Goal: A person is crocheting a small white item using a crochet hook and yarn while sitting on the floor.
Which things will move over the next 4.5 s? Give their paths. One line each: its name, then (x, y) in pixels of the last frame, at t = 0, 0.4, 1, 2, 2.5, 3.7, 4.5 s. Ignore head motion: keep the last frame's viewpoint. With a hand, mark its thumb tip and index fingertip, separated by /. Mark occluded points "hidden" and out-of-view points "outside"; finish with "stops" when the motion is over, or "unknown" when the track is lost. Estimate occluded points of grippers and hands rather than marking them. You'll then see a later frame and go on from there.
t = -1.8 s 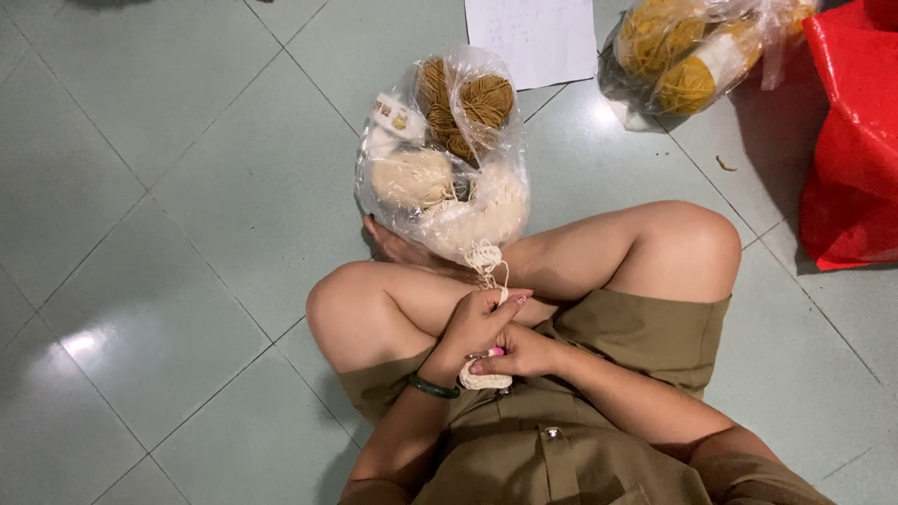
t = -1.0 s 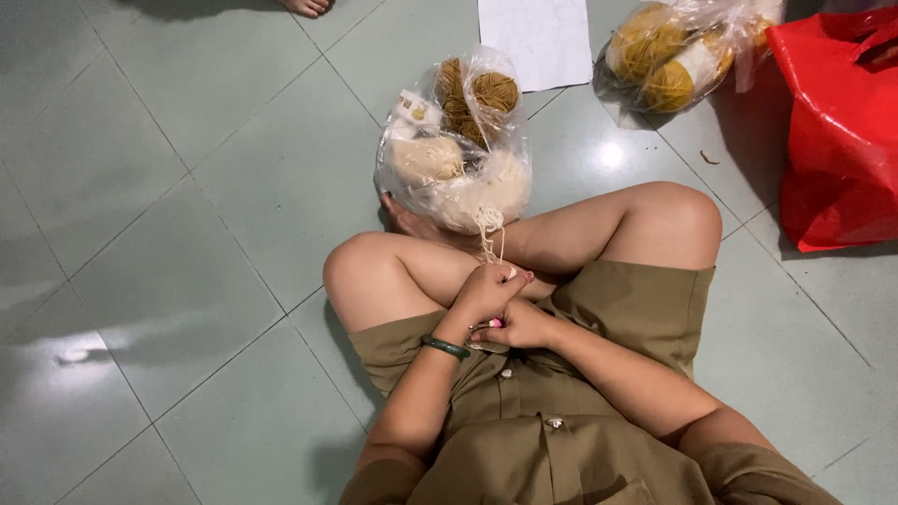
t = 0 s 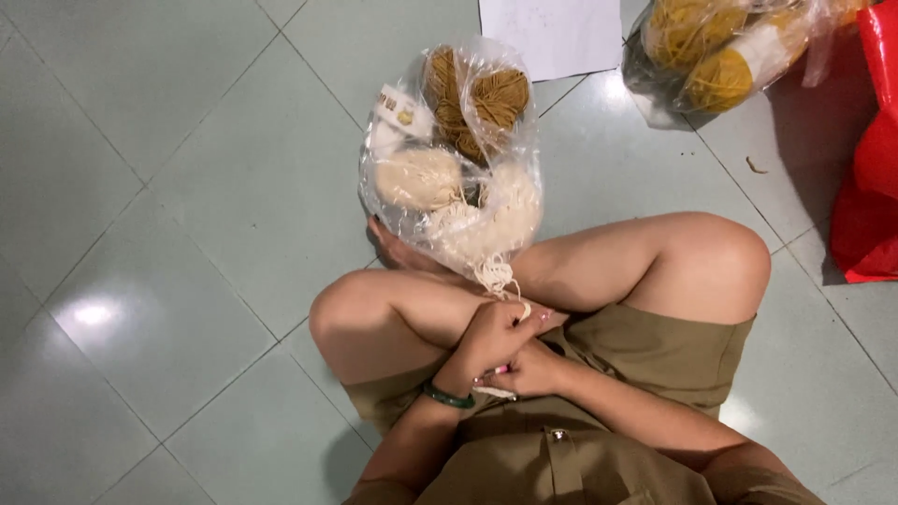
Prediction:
small cream crocheted piece with working yarn: (492, 390) (490, 421) hidden (497, 416) (498, 425) (518, 401) (528, 450)
crochet hook with pink handle: (500, 370) hidden hidden hidden hidden (564, 392) (565, 405)
left hand: (544, 322)/(522, 341) (545, 348)/(519, 366) (545, 351)/(530, 362) (547, 355)/(521, 368) (549, 363)/(523, 376) (460, 433)/(482, 329) (514, 477)/(473, 375)
right hand: (491, 382)/(482, 370) (495, 414)/(486, 407) (495, 417)/(490, 405) (496, 403)/(485, 389) (496, 412)/(484, 396) (555, 421)/(524, 384) (559, 427)/(544, 403)

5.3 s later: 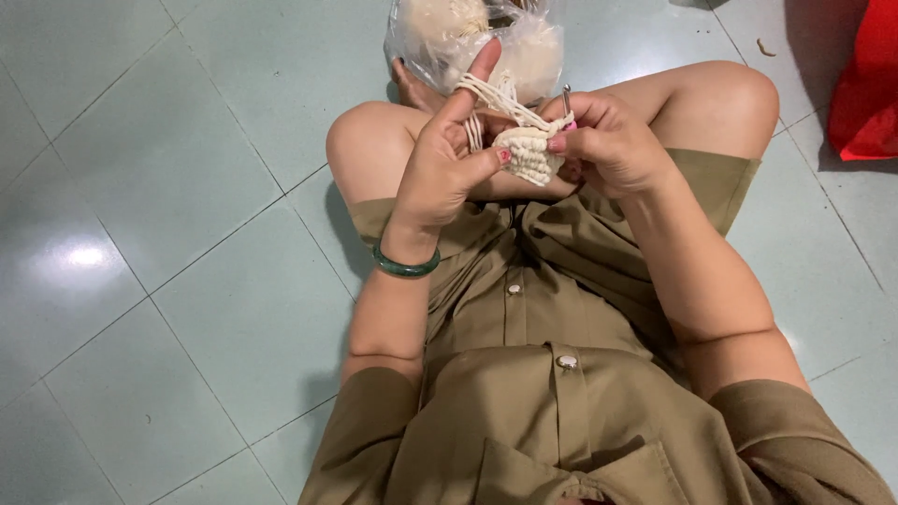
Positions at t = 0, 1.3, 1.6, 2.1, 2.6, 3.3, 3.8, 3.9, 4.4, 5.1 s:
small cream crocheted piece with working yarn: (529, 153) (519, 165) (517, 166) (513, 158) (525, 157) (528, 166) stops
crochet hook with pink handle: (570, 122) (560, 139) (563, 138) (565, 136) (568, 124) (572, 133) (574, 141) (574, 141) (571, 138) (569, 135)
left hand: (505, 167)/(492, 47) (486, 169)/(507, 65) (483, 176)/(491, 61) (506, 177)/(485, 63) (509, 177)/(483, 69) (488, 178)/(473, 72) (494, 186)/(481, 79) (495, 186)/(482, 79) (500, 183)/(483, 75) (475, 182)/(481, 77)
right hand: (557, 144)/(547, 131) (557, 163)/(538, 152) (546, 160)/(538, 148) (554, 160)/(542, 145) (557, 146)/(545, 129) (564, 154)/(546, 134) (563, 161)/(548, 150) (563, 161)/(548, 150) (562, 159)/(549, 142) (561, 154)/(547, 140)

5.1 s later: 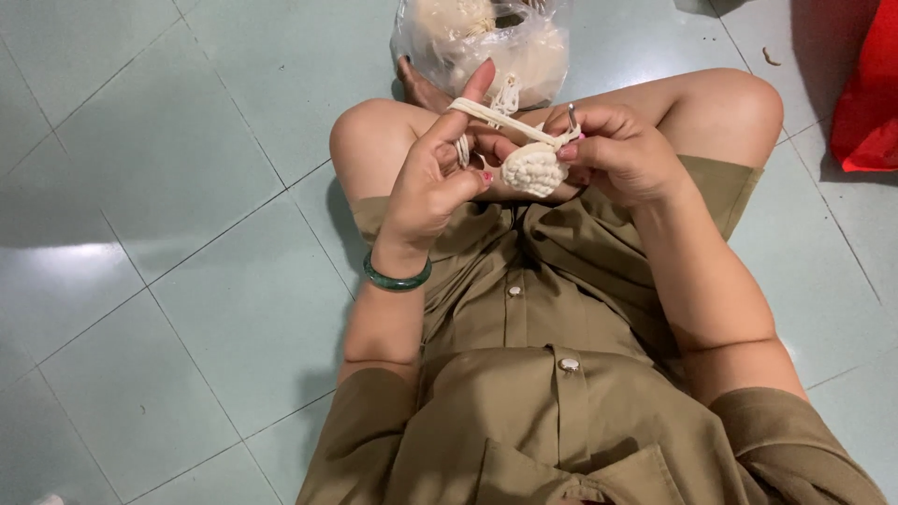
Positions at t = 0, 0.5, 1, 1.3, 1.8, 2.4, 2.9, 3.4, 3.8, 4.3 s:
small cream crocheted piece with working yarn: (533, 168) (523, 184) (524, 199) (519, 199) (541, 207) (533, 193) (523, 193) (526, 203) (524, 206) (505, 177)
crochet hook with pink handle: (577, 135) (572, 156) (561, 162) (562, 161) (568, 174) (564, 165) (553, 161) (556, 168) (557, 178) (538, 173)
left hand: (482, 179)/(491, 74) (480, 180)/(491, 75) (508, 150)/(518, 141) (473, 151)/(494, 155) (494, 199)/(532, 177) (529, 200)/(534, 147) (524, 194)/(528, 122) (524, 205)/(531, 108) (511, 211)/(517, 188) (501, 195)/(528, 159)
right hand: (568, 153)/(554, 139) (560, 172)/(544, 165) (559, 183)/(540, 171) (554, 181)/(555, 185) (558, 204)/(542, 176) (564, 184)/(551, 170) (562, 169)/(548, 130) (560, 176)/(543, 152) (566, 187)/(536, 161) (602, 187)/(551, 168)

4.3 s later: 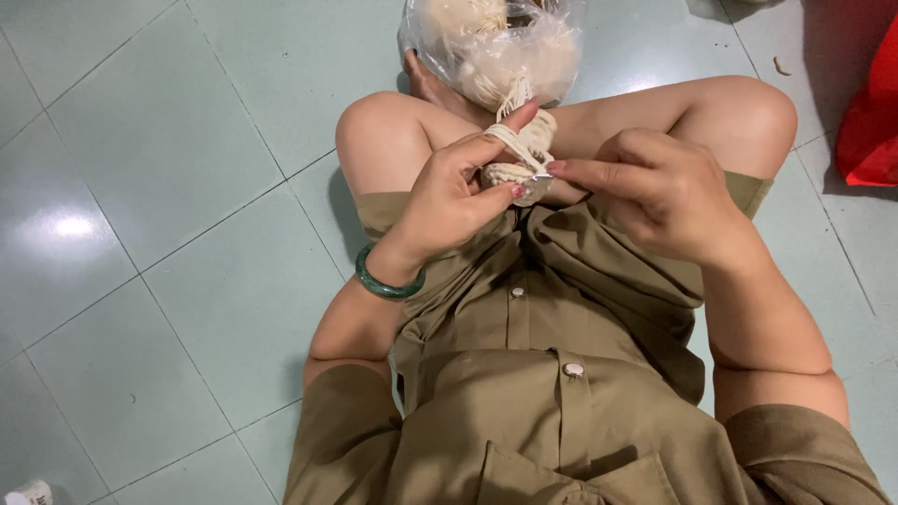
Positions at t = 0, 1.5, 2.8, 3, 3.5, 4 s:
small cream crocheted piece with working yarn: (516, 177) (521, 145) (531, 188) (532, 195) (533, 167) (533, 197)
crochet hook with pink handle: (549, 174) (550, 159) (571, 167) (567, 179) (564, 145) (583, 163)
left hand: (511, 195)/(540, 159) (544, 166)/(494, 67) (536, 185)/(545, 163) (546, 200)/(542, 185) (542, 167)/(521, 76) (540, 192)/(557, 111)
right hand: (612, 190)/(563, 170) (552, 159)/(550, 141) (587, 179)/(568, 138) (581, 191)/(553, 154) (576, 168)/(573, 132) (609, 175)/(590, 164)

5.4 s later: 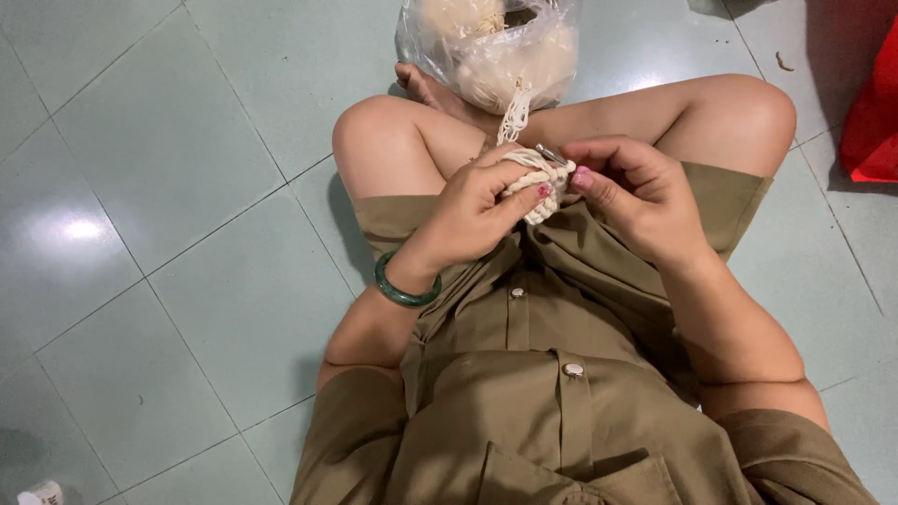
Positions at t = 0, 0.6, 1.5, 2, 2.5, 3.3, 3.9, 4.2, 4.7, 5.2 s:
small cream crocheted piece with working yarn: (537, 185) (545, 209) (554, 226) (544, 235) (559, 231) (541, 213) (526, 191) stops
crochet hook with pink handle: (574, 170) (572, 170) (577, 185) (567, 195) (578, 181) (564, 185) (553, 181) (547, 184) stops
left hand: (546, 194)/(552, 191) (536, 191)/(535, 179) (530, 203)/(546, 165) (498, 161)/(502, 172) (471, 208)/(520, 216) (540, 205)/(538, 168) (526, 179)/(531, 150) (523, 175)/(531, 150) (523, 176)/(529, 150) (525, 186)/(531, 151)
right hand: (570, 178)/(562, 153) (556, 185)/(553, 183) (561, 217)/(560, 199) (552, 228)/(547, 221) (564, 210)/(572, 214) (551, 210)/(549, 197) (533, 215)/(532, 188) (526, 214)/(527, 188) (523, 212)/(531, 195) (518, 210)/(537, 195)

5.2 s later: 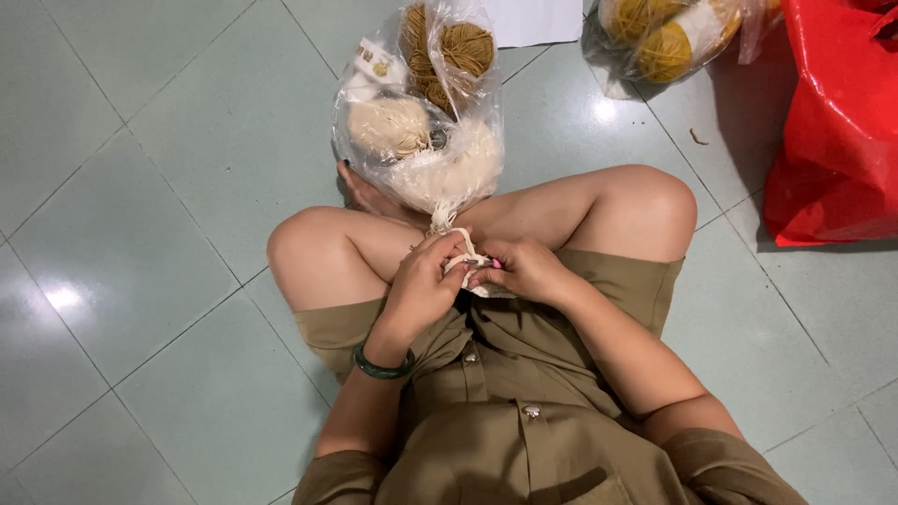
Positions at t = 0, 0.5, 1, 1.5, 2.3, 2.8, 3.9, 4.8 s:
small cream crocheted piece with working yarn: (473, 274) (467, 264) (468, 287) (459, 315) (456, 245) (465, 256) (458, 276) (460, 291)
crochet hook with pink handle: (492, 262) (499, 246) (499, 255) (475, 280) hidden hidden (486, 262) (504, 261)
left hand: (468, 270)/(470, 238) (456, 256)/(447, 218) (455, 282)/(451, 211) (457, 300)/(463, 242) (464, 255)/(455, 237) (466, 258)/(464, 207) (479, 283)/(481, 251) (482, 291)/(464, 219)
right hand: (468, 284)/(485, 267) (489, 263)/(478, 227) (501, 263)/(477, 218) (524, 279)/(489, 278) (489, 256)/(473, 255) (493, 251)/(479, 246) (506, 273)/(485, 255) (518, 262)/(511, 262)

